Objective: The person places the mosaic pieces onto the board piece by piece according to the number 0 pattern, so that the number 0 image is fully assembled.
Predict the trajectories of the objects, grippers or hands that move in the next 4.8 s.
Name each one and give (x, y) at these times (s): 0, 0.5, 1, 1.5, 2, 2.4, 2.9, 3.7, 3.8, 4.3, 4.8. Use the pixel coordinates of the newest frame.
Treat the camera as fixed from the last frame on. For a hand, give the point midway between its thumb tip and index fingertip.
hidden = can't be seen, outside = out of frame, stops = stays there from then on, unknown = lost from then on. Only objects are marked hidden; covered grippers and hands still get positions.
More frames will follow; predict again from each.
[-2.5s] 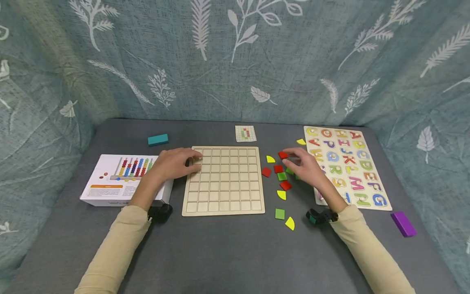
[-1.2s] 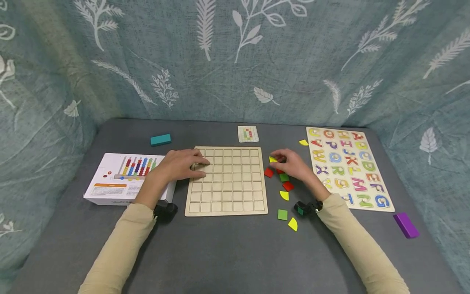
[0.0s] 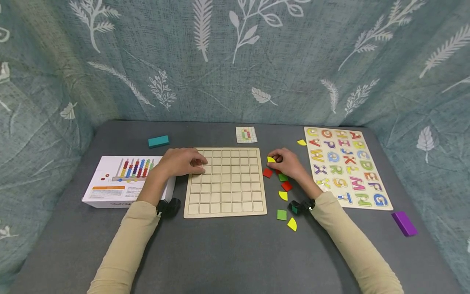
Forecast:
yellow quarter-circle tile: (271, 160) (271, 160) (236, 150) (222, 153) (223, 150) (222, 148) (221, 149) (216, 157) (217, 157) (216, 162) (216, 163)
right hand: (258, 160) (258, 160) (224, 153) (211, 155) (211, 152) (211, 149) (211, 149) (208, 156) (209, 157) (208, 160) (207, 161)

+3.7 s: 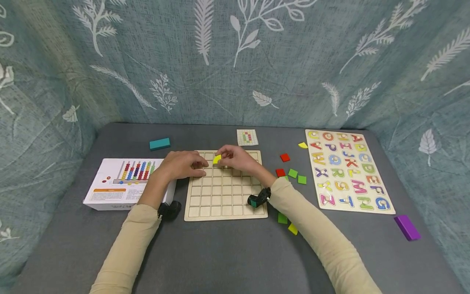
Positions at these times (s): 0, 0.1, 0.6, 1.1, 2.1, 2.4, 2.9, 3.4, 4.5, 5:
right hand: (209, 159) (210, 160) (209, 163) (208, 164) (271, 166) (277, 165) (286, 144) stops

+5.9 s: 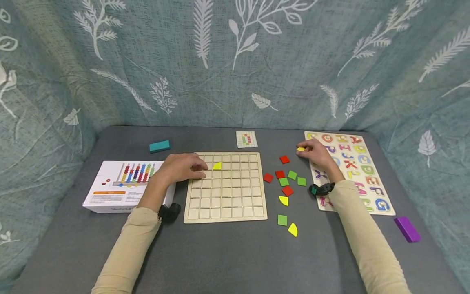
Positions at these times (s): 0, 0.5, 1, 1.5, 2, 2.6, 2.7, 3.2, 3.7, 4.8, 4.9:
yellow quarter-circle tile: (300, 149) (300, 149) (300, 149) (300, 150) (301, 148) (285, 147) (282, 147) (267, 146) (244, 157) (235, 165) (236, 165)
right hand: (286, 149) (286, 150) (287, 150) (286, 150) (286, 148) (286, 142) (285, 140) (256, 144) (233, 156) (225, 164) (226, 164)

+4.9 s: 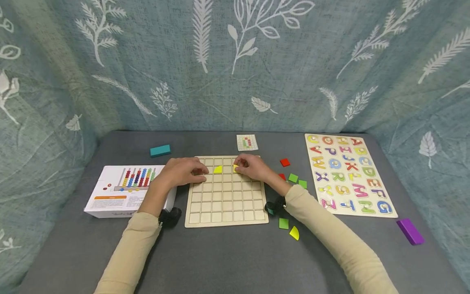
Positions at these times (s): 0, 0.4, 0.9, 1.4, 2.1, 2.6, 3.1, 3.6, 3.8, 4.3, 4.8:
right hand: (226, 168) (226, 168) (226, 168) (238, 168) (277, 179) (278, 178) (277, 179) (275, 180) (272, 179) (258, 180) (257, 178)

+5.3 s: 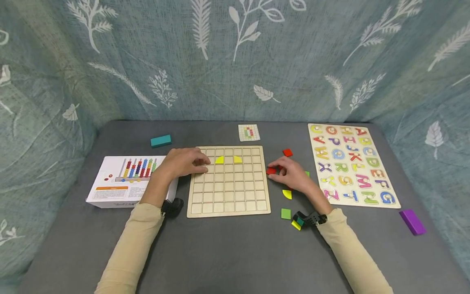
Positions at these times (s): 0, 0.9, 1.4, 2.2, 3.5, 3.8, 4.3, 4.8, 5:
red square tile: (271, 171) (271, 171) (272, 168) (233, 159) (228, 160) stops
right hand: (258, 172) (258, 172) (259, 168) (221, 159) (218, 160) (217, 160) (217, 161) (249, 147) (274, 141)

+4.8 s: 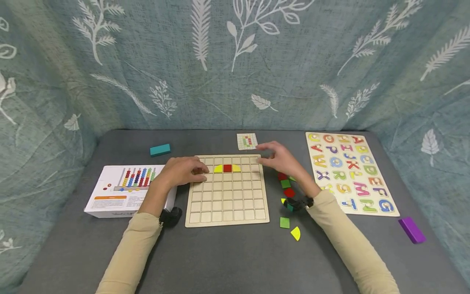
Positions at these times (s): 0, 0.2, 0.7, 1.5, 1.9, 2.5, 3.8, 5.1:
right hand: (247, 154) (272, 148) (279, 150) (274, 153) (274, 156) (272, 159) stops

